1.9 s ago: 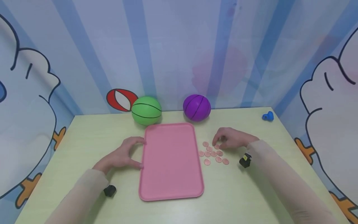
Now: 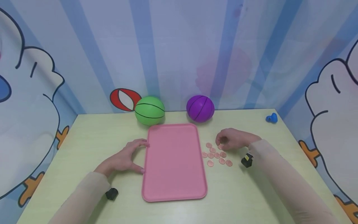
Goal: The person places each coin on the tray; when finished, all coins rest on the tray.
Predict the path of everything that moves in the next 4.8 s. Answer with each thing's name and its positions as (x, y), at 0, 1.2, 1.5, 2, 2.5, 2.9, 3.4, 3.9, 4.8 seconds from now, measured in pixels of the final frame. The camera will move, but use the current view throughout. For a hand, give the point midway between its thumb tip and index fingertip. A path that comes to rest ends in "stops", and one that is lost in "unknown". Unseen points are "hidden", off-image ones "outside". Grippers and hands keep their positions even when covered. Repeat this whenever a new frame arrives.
copper coin: (220, 147) (219, 143) (220, 143) (216, 144) (204, 141) (189, 142) (176, 144) (172, 147) (166, 147)
right hand: (217, 144) (215, 142) (216, 142) (212, 143) (201, 139) (188, 140) (175, 143) (172, 144) (167, 144)

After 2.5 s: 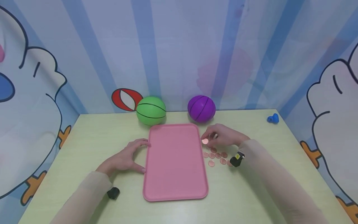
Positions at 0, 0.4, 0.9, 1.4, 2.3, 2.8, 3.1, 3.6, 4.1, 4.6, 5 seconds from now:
copper coin: (205, 141) (190, 142) (177, 144) (173, 147) (167, 147) stops
right hand: (202, 140) (189, 140) (176, 143) (173, 144) (168, 144) (175, 144) (186, 144) (204, 142) (207, 142) stops

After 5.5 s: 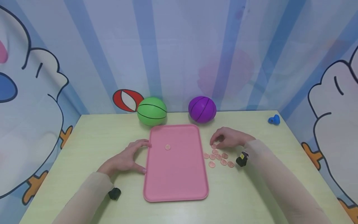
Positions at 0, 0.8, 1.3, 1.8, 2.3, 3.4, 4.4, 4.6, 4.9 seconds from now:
copper coin: (214, 146) (215, 147) (217, 145) (217, 144) (217, 145) (209, 141) (183, 141) (181, 142) (178, 143)
right hand: (211, 143) (212, 144) (214, 143) (212, 142) (213, 143) (205, 140) (182, 140) (179, 140) (177, 142)

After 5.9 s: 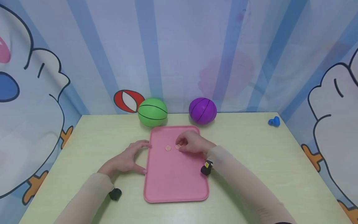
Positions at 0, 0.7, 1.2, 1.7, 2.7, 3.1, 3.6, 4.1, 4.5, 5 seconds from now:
right hand: (178, 145) (178, 145) (187, 142) (208, 143) (212, 150) stops

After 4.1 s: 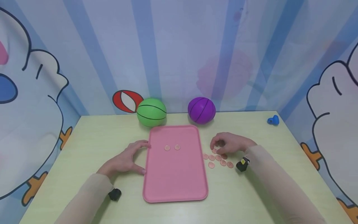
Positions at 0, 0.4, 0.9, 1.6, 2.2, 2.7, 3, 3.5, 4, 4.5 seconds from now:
copper coin: (215, 151) (215, 151) (215, 151) (215, 151) (215, 149) (215, 145) (215, 145) (213, 145) (200, 144) (189, 144)
right hand: (212, 149) (212, 149) (213, 148) (212, 148) (213, 147) (211, 144) (210, 143) (209, 143) (197, 142) (187, 142)

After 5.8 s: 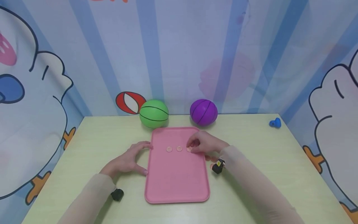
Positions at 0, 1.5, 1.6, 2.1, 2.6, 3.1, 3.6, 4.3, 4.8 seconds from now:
right hand: (188, 146) (195, 143) (198, 144) (215, 151) (222, 155) stops

